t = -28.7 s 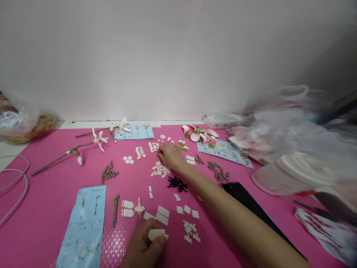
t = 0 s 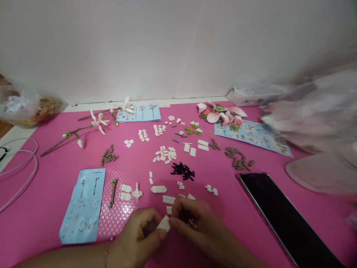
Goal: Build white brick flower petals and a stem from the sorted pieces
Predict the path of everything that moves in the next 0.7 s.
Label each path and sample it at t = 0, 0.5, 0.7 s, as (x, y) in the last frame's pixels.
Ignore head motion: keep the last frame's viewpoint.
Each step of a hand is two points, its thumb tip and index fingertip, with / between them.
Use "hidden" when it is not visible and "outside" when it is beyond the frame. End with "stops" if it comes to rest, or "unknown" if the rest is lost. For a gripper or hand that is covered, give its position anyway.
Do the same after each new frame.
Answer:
left hand: (171, 226)/(161, 236) (162, 218)/(159, 234) (160, 216)/(158, 233)

